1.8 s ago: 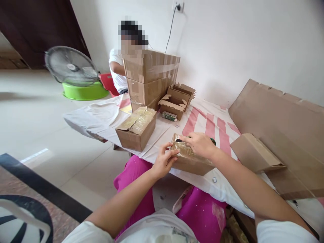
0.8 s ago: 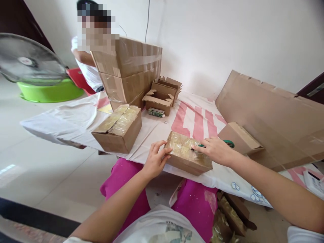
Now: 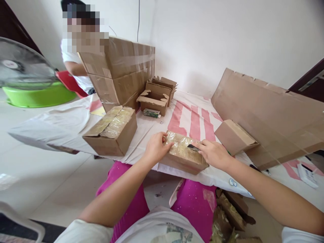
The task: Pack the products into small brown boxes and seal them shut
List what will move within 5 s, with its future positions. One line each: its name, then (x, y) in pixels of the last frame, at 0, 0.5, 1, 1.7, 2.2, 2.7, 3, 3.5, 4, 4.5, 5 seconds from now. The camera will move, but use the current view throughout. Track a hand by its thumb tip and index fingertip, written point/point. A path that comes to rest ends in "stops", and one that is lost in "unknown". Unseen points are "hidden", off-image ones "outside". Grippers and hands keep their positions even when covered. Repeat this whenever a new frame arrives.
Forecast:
small taped brown cardboard box: (184, 154) (185, 155) (187, 158) (193, 161) (193, 159) (194, 160) (196, 158) (191, 159) stops
green utility knife: (197, 148) (201, 145) (199, 151) (204, 154) (239, 156) (234, 156) (231, 154) (225, 165) (220, 174) stops
left hand: (171, 143)/(167, 137) (181, 148)/(172, 143) (194, 153)/(180, 148) (195, 159)/(186, 153) (194, 157)/(186, 151) (192, 158)/(184, 151) (194, 156)/(195, 150) (189, 179)/(193, 174) (184, 145)/(190, 136) (183, 145)/(191, 139) (183, 144)/(191, 139)
right hand: (201, 150)/(193, 144) (200, 147)/(194, 138) (198, 153)/(190, 146) (205, 156)/(196, 148) (220, 158)/(208, 157) (213, 160)/(203, 160) (228, 155)/(219, 147) (212, 161)/(211, 158) (202, 143)/(197, 141) (203, 147)/(198, 145) (207, 145)/(206, 149)

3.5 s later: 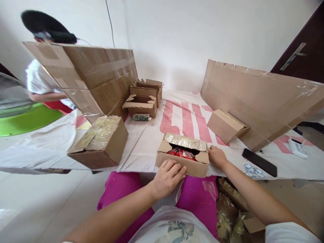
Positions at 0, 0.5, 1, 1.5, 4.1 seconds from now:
green utility knife: (217, 153) (214, 164) stops
left hand: (184, 174)/(186, 169) (174, 143)/(179, 133) (174, 142)/(182, 136) (174, 141)/(181, 136) (164, 137)/(162, 137)
right hand: (207, 153)/(205, 150) (192, 138)/(187, 137) (193, 141)/(188, 140) (197, 139)/(197, 142) (227, 216)/(221, 210)

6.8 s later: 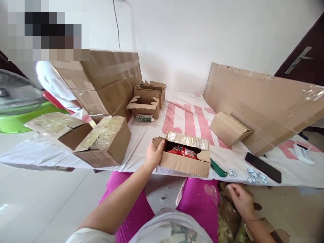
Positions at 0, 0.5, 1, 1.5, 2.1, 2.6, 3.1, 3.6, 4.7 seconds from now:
small taped brown cardboard box: (184, 154) (189, 150) (165, 128) (150, 117) (150, 117) (150, 117) (150, 117) (150, 117) (154, 113)
red snack packet: (183, 153) (181, 151) (221, 100) (179, 161) (193, 117) (166, 137) (149, 126) (155, 119) (154, 119)
left hand: (164, 140)/(163, 140) (165, 144)/(166, 151) (142, 122)/(140, 124) (179, 172)/(180, 154) (182, 116)/(183, 115) (154, 136)/(153, 135) (149, 128)/(136, 120) (156, 120)/(146, 115) (163, 136)/(160, 127)
right hand: (231, 187)/(230, 186) (189, 153)/(190, 150) (216, 114)/(214, 118) (186, 164)/(183, 154) (201, 117)/(201, 117) (171, 145)/(171, 136) unknown

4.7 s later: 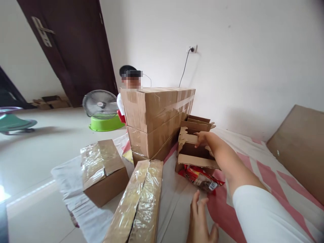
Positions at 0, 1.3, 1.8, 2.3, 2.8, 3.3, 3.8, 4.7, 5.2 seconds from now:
small taped brown cardboard box: (196, 157) (195, 146) stops
red snack packet: (200, 179) (199, 183) (196, 167) (194, 157) (186, 164) stops
small taped brown cardboard box: (138, 205) (138, 205) (138, 205) (138, 205) (138, 205) outside outside outside outside
small taped brown cardboard box: (103, 171) (103, 171) (103, 171) (103, 171) (103, 171) (103, 171) (103, 171) (107, 207) (116, 195)
left hand: (212, 231)/(208, 202) (207, 216)/(201, 192) (199, 206)/(193, 187) (205, 215)/(204, 201) outside outside (151, 201)/(145, 176) outside outside
right hand: (196, 148)/(193, 134) (214, 184)/(216, 171) unknown

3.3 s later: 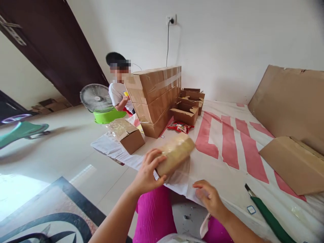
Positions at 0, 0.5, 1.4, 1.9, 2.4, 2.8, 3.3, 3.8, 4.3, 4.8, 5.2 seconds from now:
green utility knife: (268, 217) (268, 217) (255, 191) (261, 208) (245, 159) (215, 155) (251, 167) (259, 186) stops
small taped brown cardboard box: (175, 155) (204, 170) (204, 170) (208, 167) (210, 167) (205, 167) (211, 168) (217, 173) (210, 173) (187, 171) (192, 175)
small taped brown cardboard box: (126, 136) (126, 136) (135, 151) (138, 148) stops
purple tissue pack: hidden hidden hidden hidden hidden hidden hidden (207, 174) (199, 175) (189, 165) (193, 171)
left hand: (164, 173)/(166, 158) (157, 137)/(151, 128) (123, 159)/(128, 157) (189, 180)/(193, 173) (188, 176)/(193, 170) (187, 176)/(192, 170) (189, 175)/(191, 163) (182, 176)/(186, 173) (186, 182)/(181, 165) (168, 160)/(165, 154) (175, 163)/(171, 155)
right hand: (198, 191)/(193, 189) (214, 198)/(214, 199) (246, 187)/(247, 182) (248, 189)/(247, 187) (250, 164)/(241, 155) (198, 162)/(197, 163) (252, 169)/(247, 166) (247, 177)/(244, 175) (226, 194)/(224, 183) (209, 211)/(206, 197) (229, 174)/(227, 177)

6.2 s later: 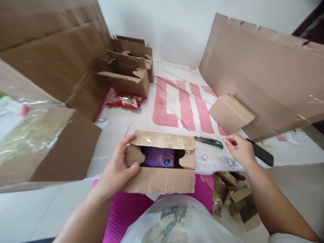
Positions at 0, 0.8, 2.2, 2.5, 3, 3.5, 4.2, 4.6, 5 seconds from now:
small taped brown cardboard box: (161, 163) (131, 165) (119, 142) (117, 142) (110, 100) stops
purple tissue pack: (159, 158) (157, 153) hidden (170, 131) (167, 135) (166, 135) (177, 101) (133, 136) (114, 135)
left hand: (140, 160)/(134, 136) (142, 162)/(131, 139) (90, 163)/(88, 156) (138, 167)/(134, 164) (124, 118)/(122, 120) (153, 140)/(146, 131) (175, 107)/(166, 93) (125, 142)/(119, 126) (118, 147)/(106, 141)
right hand: (225, 141)/(225, 141) (160, 160)/(159, 149) unknown

